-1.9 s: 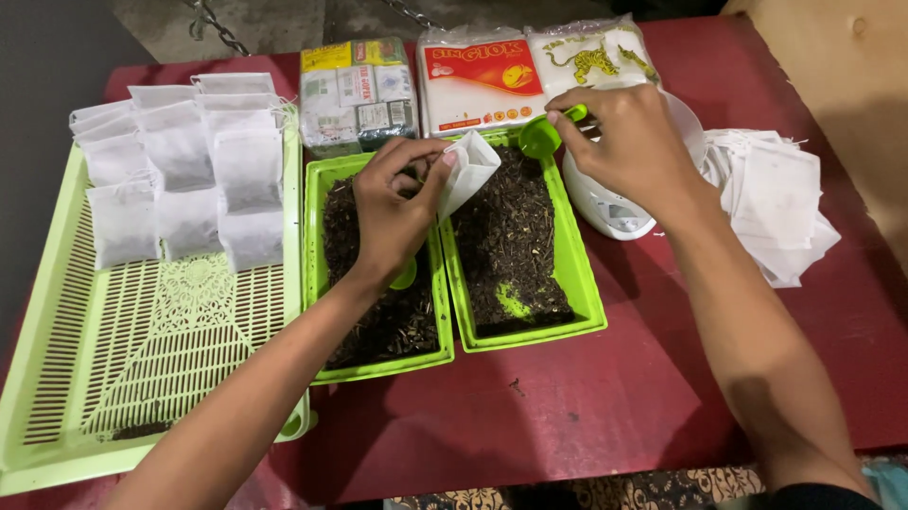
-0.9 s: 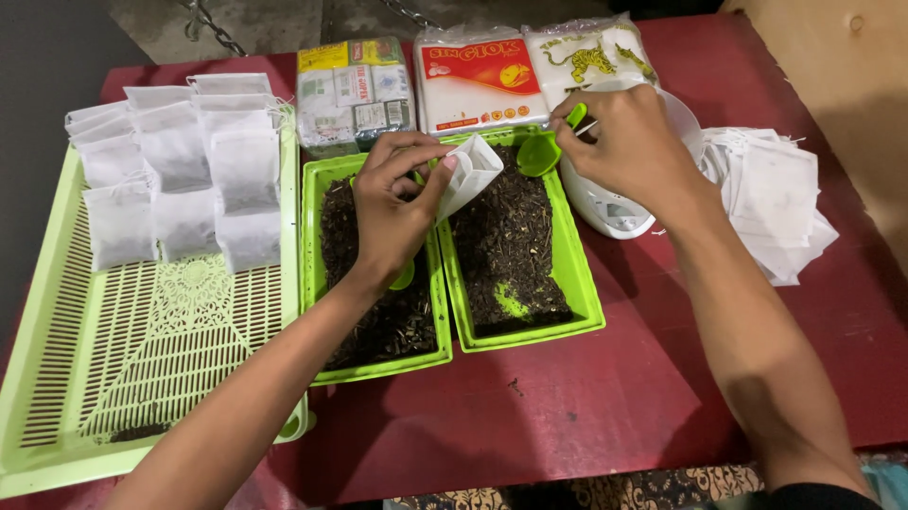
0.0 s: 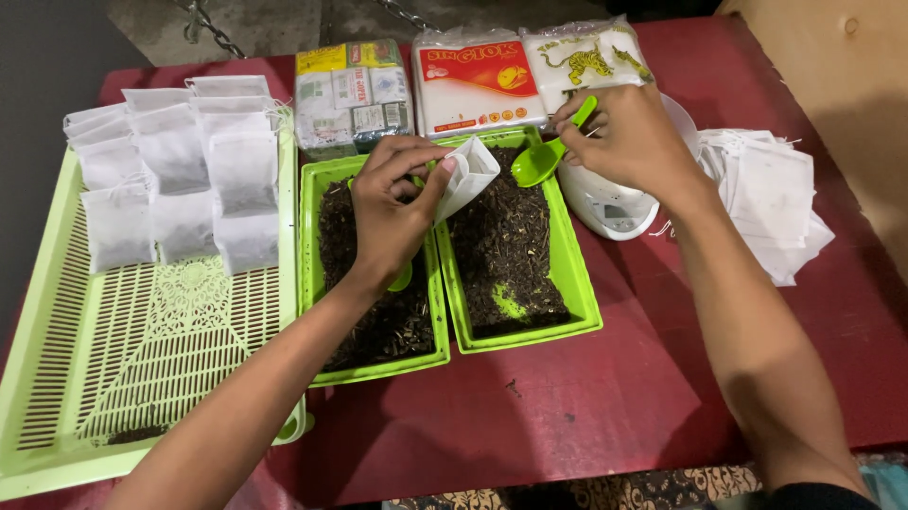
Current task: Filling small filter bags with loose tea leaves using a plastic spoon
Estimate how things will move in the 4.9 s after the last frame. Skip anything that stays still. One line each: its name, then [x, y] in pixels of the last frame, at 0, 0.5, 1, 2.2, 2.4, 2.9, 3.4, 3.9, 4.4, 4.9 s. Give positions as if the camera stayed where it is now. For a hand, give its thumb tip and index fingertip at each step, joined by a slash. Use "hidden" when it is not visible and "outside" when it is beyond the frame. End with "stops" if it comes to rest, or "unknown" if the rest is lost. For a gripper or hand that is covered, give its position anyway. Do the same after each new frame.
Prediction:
white filter bag: [468, 173] [478, 172] [480, 190] [462, 165] [462, 164] [464, 169] [465, 170] [470, 168] [477, 174] [490, 190]
green plastic spoon: [549, 152] [557, 132] [553, 102] [555, 193] [545, 184] [539, 179] [539, 172] [540, 173] [559, 134] [565, 109]
left hand: [449, 161]/[453, 153] [458, 167]/[457, 156] [464, 170]/[461, 164] [445, 155]/[446, 144] [442, 154]/[443, 143] [443, 158]/[445, 148] [445, 159]/[449, 146] [449, 159]/[450, 153] [457, 163]/[459, 151] [478, 174]/[477, 165]
right hand: [567, 125]/[557, 134] [573, 109]/[569, 107] [570, 79]/[568, 70] [547, 167]/[527, 143] [544, 156]/[523, 132] [537, 163]/[522, 139] [545, 152]/[524, 131] [536, 152]/[524, 136] [568, 105]/[555, 83] [583, 73]/[573, 52]

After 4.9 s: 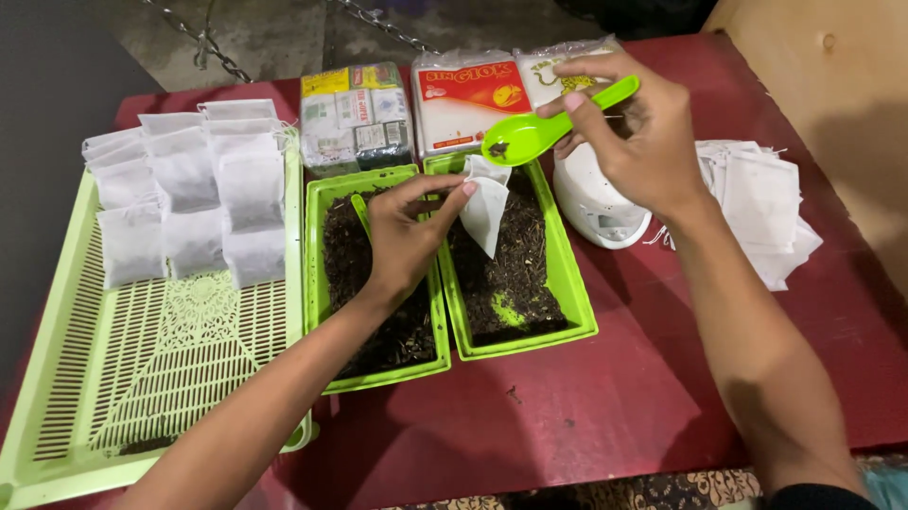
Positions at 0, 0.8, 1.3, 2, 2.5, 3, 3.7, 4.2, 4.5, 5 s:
white filter bag: [484, 203] [473, 177] [463, 180] [468, 184] [477, 192] [450, 199] [474, 188] [464, 174] [459, 169] [440, 161]
green plastic spoon: [550, 126] [548, 133] [538, 168] [537, 165] [566, 114] [532, 161] [538, 129] [534, 178] [529, 207] [485, 210]
left hand: [472, 188]/[471, 179] [454, 173]/[455, 161] [445, 171]/[446, 159] [450, 171]/[444, 162] [463, 180]/[461, 174] [429, 193]/[427, 196] [456, 174]/[454, 160] [446, 167]/[447, 156] [441, 161]/[440, 155] [423, 148]/[414, 140]
right hand: [565, 93]/[556, 74] [562, 109]/[547, 85] [540, 150]/[526, 130] [551, 141]/[530, 122] [589, 72]/[581, 57] [547, 157]/[538, 136] [546, 107]/[538, 93] [527, 141]/[518, 120] [509, 178]/[496, 154] [483, 197]/[466, 168]

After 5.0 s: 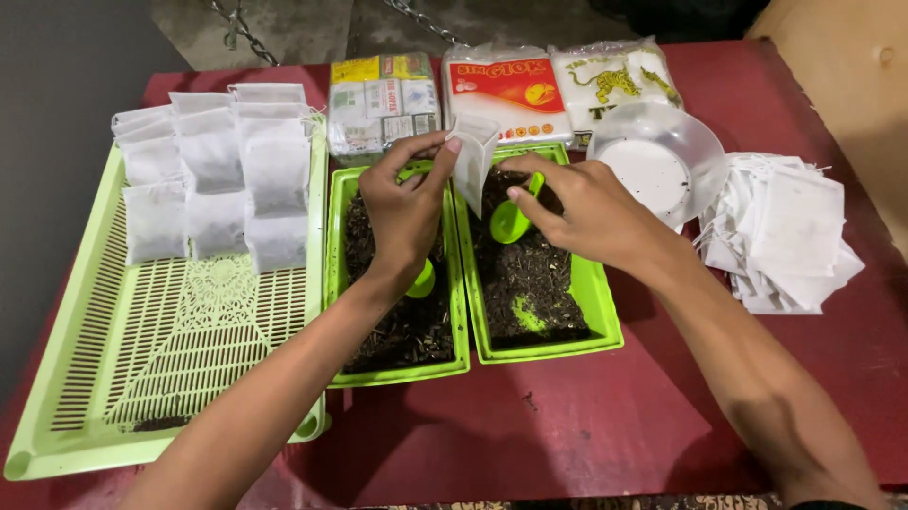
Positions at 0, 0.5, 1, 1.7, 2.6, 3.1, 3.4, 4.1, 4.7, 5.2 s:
white filter bag: [474, 157] [469, 138] [473, 152] [483, 165] [497, 180] [504, 194] [504, 195] [492, 173] [478, 179] [491, 176]
green plastic spoon: [516, 211] [548, 196] [569, 169] [557, 157] [591, 126] [593, 124] [572, 137] [599, 209] [553, 283] [522, 296]
left hand: [458, 143]/[449, 133] [448, 135]/[441, 121] [449, 143]/[445, 126] [468, 155]/[459, 139] [482, 164]/[476, 156] [493, 171]/[488, 167] [491, 169]/[490, 159] [469, 159]/[474, 149] [450, 148]/[460, 141] [471, 157]/[470, 151]
right hand: [516, 197]/[500, 166] [551, 181]/[537, 155] [566, 152]/[562, 127] [560, 148]/[553, 128] [607, 97]/[603, 76] [611, 92]/[610, 72] [588, 126]/[584, 101] [574, 173]/[565, 137] [516, 266]/[513, 245] [497, 268]/[493, 274]

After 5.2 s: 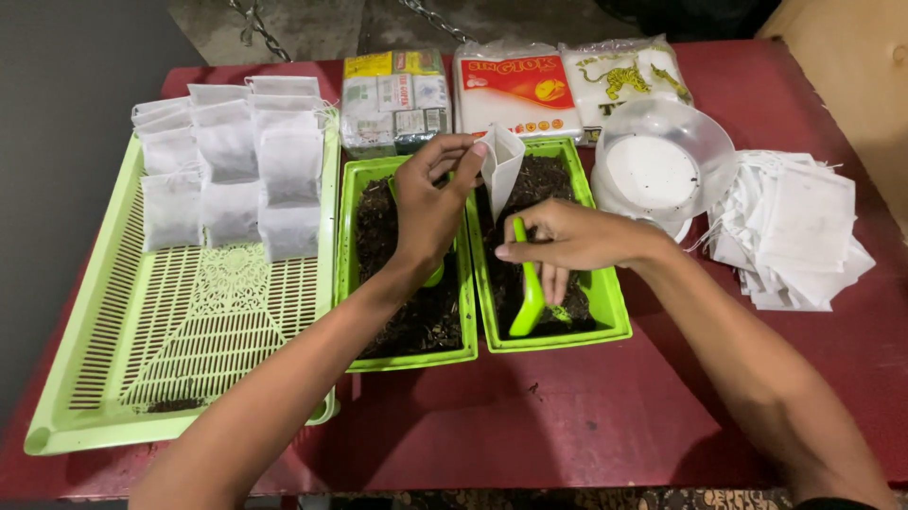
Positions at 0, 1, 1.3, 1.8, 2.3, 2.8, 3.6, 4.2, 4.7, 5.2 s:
white filter bag: [501, 166] [493, 157] [501, 166] [516, 182] [518, 164] [504, 169] [505, 172] [517, 183] [520, 188] [495, 161]
green plastic spoon: [529, 285] [579, 179] [587, 184] [569, 194] [568, 195] [583, 167] [570, 170] [619, 117] [598, 115] [596, 115]
left hand: [481, 146]/[480, 141] [472, 135]/[473, 133] [481, 143]/[481, 135] [503, 158]/[500, 152] [498, 138]/[495, 130] [495, 152]/[488, 143] [497, 150]/[487, 140] [505, 164]/[498, 158] [506, 165]/[504, 157] [477, 147]/[471, 135]
right hand: [505, 256]/[500, 263] [572, 131]/[586, 149] [572, 132]/[599, 157] [555, 148]/[562, 173] [564, 156]/[558, 166] [592, 143]/[581, 149] [587, 160]/[575, 156] [650, 91]/[644, 87] [627, 103]/[625, 93] [622, 113]/[616, 94]

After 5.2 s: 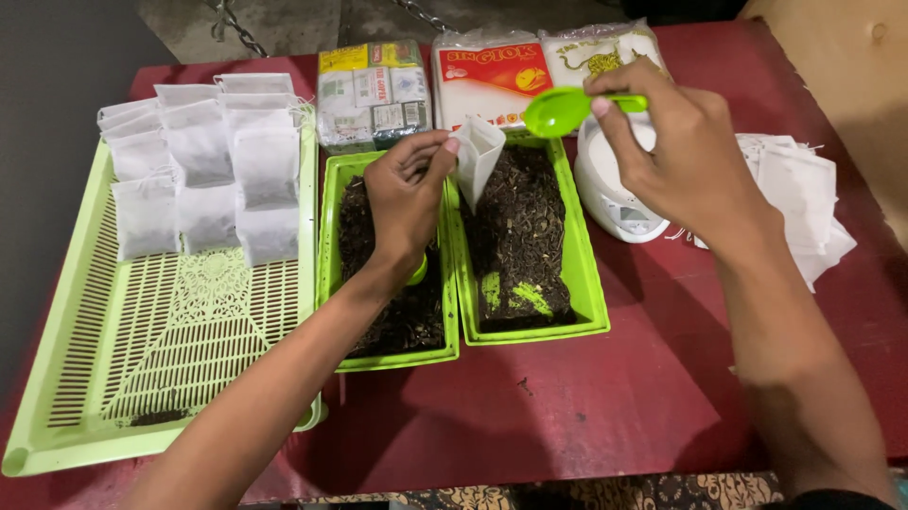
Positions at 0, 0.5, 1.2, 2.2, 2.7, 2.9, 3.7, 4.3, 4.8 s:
white filter bag: [477, 159] [463, 143] [487, 162] [484, 163] [482, 164] [484, 165] [494, 179] [480, 169] [481, 168]
green plastic spoon: [576, 109] [561, 146] [555, 153] [560, 150] [556, 153] [575, 128] [556, 119] [561, 156] [563, 140]
left hand: [457, 145]/[451, 134] [438, 132]/[434, 115] [469, 142]/[454, 130] [473, 145]/[462, 137] [469, 146]/[459, 137] [469, 151]/[464, 138] [476, 156]/[475, 147] [458, 148]/[458, 140] [462, 146]/[457, 139]
right hand: [602, 106]/[595, 87] [580, 129]/[575, 126] [571, 143]/[565, 130] [582, 139]/[567, 132] [576, 138]/[560, 132] [603, 98]/[594, 96] [585, 116]/[581, 108] [578, 134]/[570, 127] [578, 138]/[568, 125]

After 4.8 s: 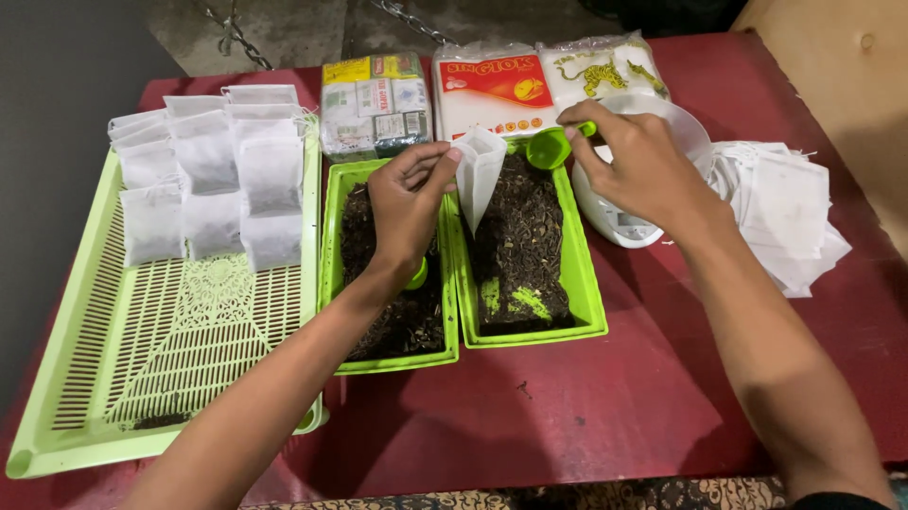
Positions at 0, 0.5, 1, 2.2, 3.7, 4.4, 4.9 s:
white filter bag: [478, 173] [482, 176] [485, 182] [477, 176] [484, 176] [490, 178] [505, 202]
green plastic spoon: [558, 144] [533, 170] [559, 151] [585, 138] [567, 193] [576, 165] [605, 117]
left hand: [459, 151]/[454, 144] [465, 156]/[458, 146] [473, 165]/[469, 160] [455, 155]/[457, 147] [465, 160]/[466, 154] [473, 163]/[469, 154] [494, 176]/[487, 173]
right hand: [573, 143]/[563, 130] [550, 159]/[543, 152] [584, 129]/[571, 121] [609, 107]/[606, 66] [559, 170]/[553, 144] [587, 131]/[573, 116] [635, 64]/[627, 55]

